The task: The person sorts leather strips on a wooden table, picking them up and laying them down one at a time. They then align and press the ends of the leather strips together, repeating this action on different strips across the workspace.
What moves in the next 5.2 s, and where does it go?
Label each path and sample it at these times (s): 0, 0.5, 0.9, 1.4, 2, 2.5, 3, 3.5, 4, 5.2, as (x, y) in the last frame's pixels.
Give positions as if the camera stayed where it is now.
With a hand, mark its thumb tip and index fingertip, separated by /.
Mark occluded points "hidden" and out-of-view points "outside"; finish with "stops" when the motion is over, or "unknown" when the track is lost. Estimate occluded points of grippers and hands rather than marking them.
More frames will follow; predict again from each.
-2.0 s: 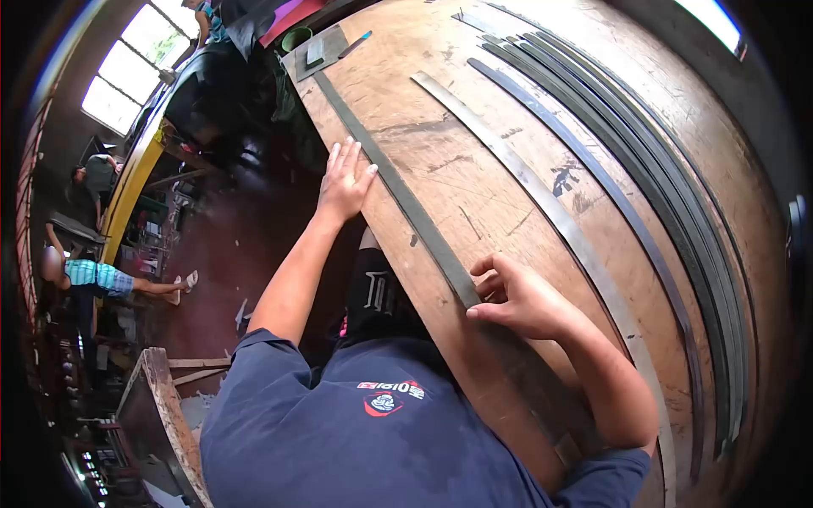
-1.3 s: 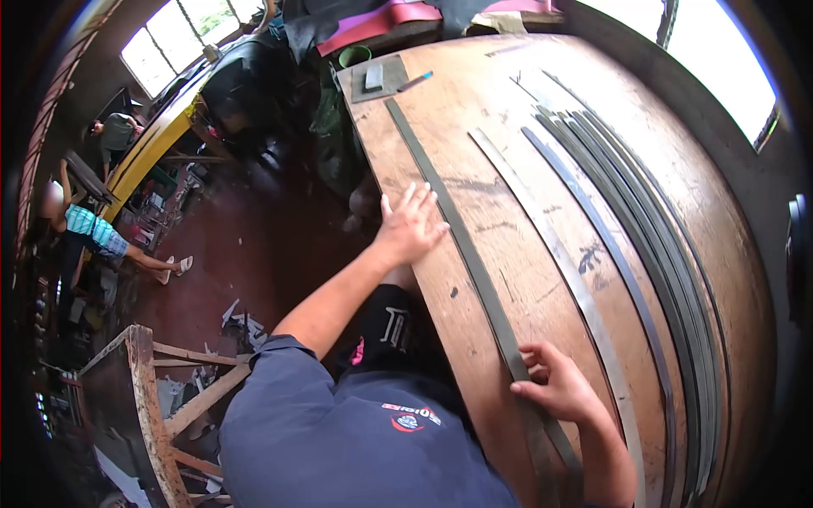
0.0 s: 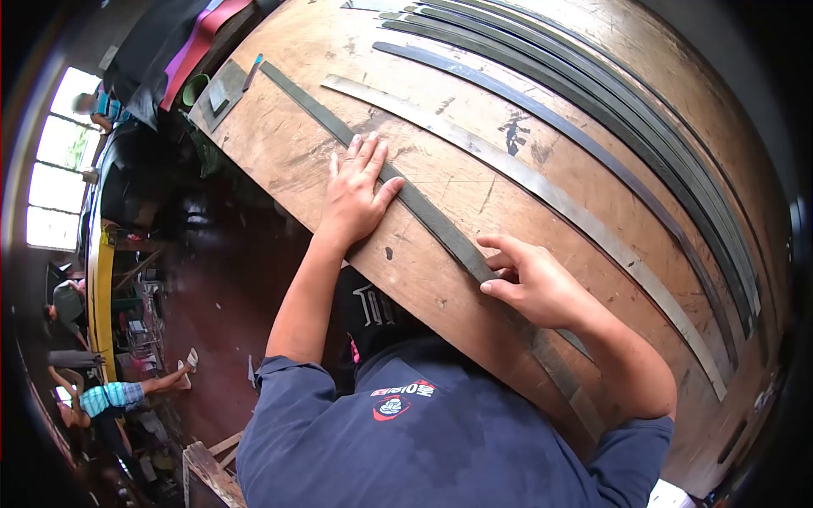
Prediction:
dark green leather strip: (442, 229) (441, 231) (419, 210) (436, 209) (513, 280) (578, 298) (534, 298) (521, 291) (521, 288) (530, 295)
left hand: (399, 181)/(383, 144) (393, 182)/(378, 144) (483, 286)/(507, 251) (392, 136)/(414, 142) (526, 269)/(552, 233) (555, 322)/(585, 284) (501, 288)/(523, 278) (486, 281)/(509, 270) (487, 279)/(512, 268) (495, 294)/(523, 277)
right hand: (488, 284)/(482, 241) (523, 319)/(515, 272) (526, 316)/(528, 258) (528, 375)/(547, 348) (566, 356)/(581, 347) (539, 360)/(573, 324) (561, 328)/(567, 320) (554, 324)/(562, 319) stops

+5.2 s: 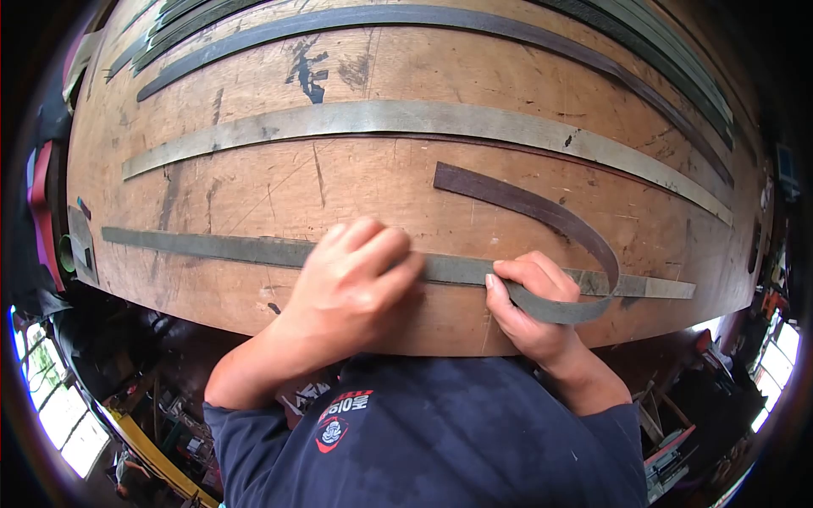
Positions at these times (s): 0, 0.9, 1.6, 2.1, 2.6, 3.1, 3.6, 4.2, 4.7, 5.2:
dark green leather strip: (445, 268) (484, 274) (505, 274) (502, 273) (502, 273) (501, 274) (424, 265) (405, 276) (404, 274) (415, 274)
left hand: (401, 291)/(419, 258) (441, 288)/(459, 270) (471, 290)/(493, 263) (471, 289)/(491, 263) unknown
right hand: (493, 278)/(498, 272) (580, 281)/(592, 276) (574, 280)/(588, 277) (575, 276)/(586, 277) unknown

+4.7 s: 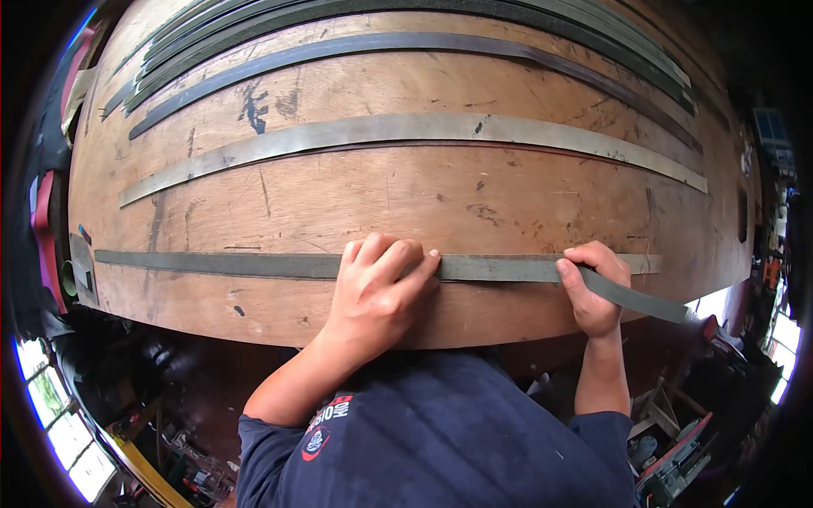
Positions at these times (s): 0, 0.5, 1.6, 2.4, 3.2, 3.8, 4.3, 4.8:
dark green leather strip: (333, 267) (337, 264) (339, 264) (334, 264) (332, 267) (350, 268) (392, 269) (420, 265)
left hand: (425, 287)/(437, 258) (426, 283)/(441, 254) (424, 284)/(437, 254) (424, 286)/(437, 255) (442, 330)/(421, 251) (511, 287)/(535, 261) (517, 280)/(536, 261) (518, 278)/(538, 258)
right hand: (558, 262)/(566, 258) (553, 260)/(565, 254) (551, 257)/(562, 257) (549, 257)/(560, 257) (550, 258)/(558, 259) (551, 261)/(559, 260) (612, 270)/(625, 254) (607, 267)/(623, 260)

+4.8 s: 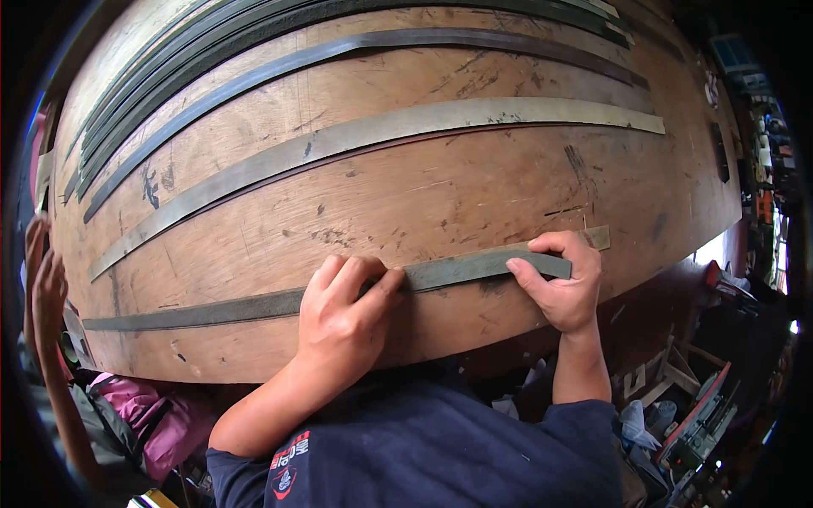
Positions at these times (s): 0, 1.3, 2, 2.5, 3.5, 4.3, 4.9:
dark green leather strip: (260, 307) (266, 303) (266, 305) (264, 310) (280, 305) (295, 302) (297, 304)
right hand: (513, 261)/(533, 248) (510, 261)/(528, 251) (509, 261)/(524, 251) (510, 263)/(527, 253) (533, 251)/(538, 232) (540, 252)/(542, 244) (539, 253)/(540, 243)

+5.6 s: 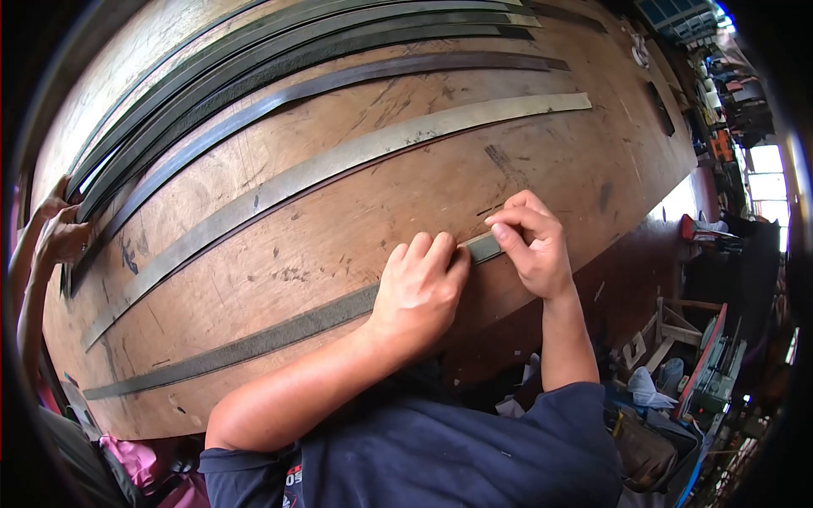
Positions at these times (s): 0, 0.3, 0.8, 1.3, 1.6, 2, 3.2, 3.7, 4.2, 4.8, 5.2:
dark green leather strip: (280, 335) (280, 337) (285, 334) (283, 326) (283, 325) (284, 320) (218, 274) (209, 273) (215, 267) (259, 285) (235, 300)
left hand: (453, 283)/(460, 255) (454, 277)/(465, 252) (457, 293)/(481, 248) (475, 264)/(475, 253) (474, 269)/(475, 259) (475, 265)/(476, 260) (165, 391)/(134, 375) (138, 386)/(118, 376) (96, 384)/(88, 385) (154, 399)/(136, 387) (161, 430)/(137, 429)
right hand: (493, 227)/(491, 226) (514, 215)/(510, 214) (505, 207)/(501, 205) (500, 211)/(500, 208) (503, 211)/(502, 208) (524, 207)/(519, 202) (485, 266)/(510, 215) (442, 293)/(458, 229) (543, 202)/(549, 182) (395, 325)/(387, 300) (405, 319)/(409, 300)

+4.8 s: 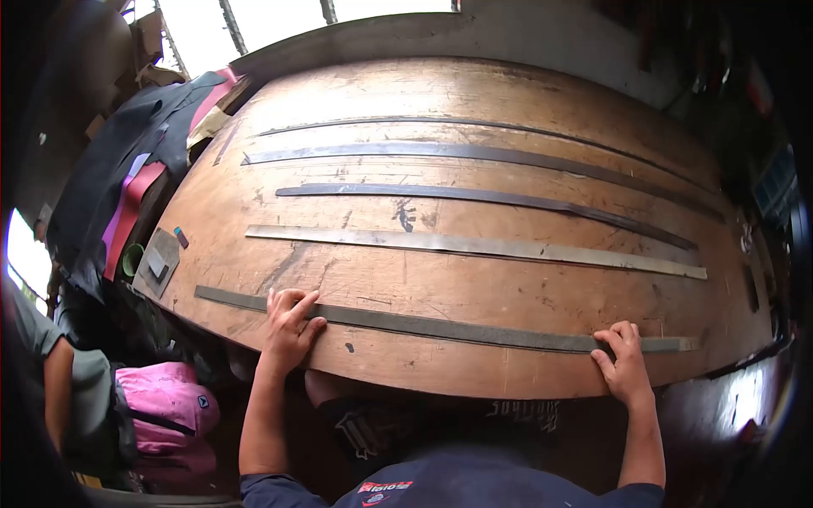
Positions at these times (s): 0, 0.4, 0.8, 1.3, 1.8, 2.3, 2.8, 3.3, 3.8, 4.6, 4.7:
dark green leather strip: (438, 328) (414, 324) (365, 319) (353, 308) (342, 298) (402, 322) stops
pale beige leather strip: (476, 245) (476, 245) (476, 245) (476, 245) (476, 245) (495, 252) (527, 253) (451, 249) (452, 253) (387, 359) (379, 359)
left hand: (322, 321)/(316, 298) (310, 344)/(294, 319) (190, 334)/(187, 310) unknown
right hand: (596, 356)/(600, 337) (603, 354)/(613, 339) (634, 327)/(634, 311) unknown

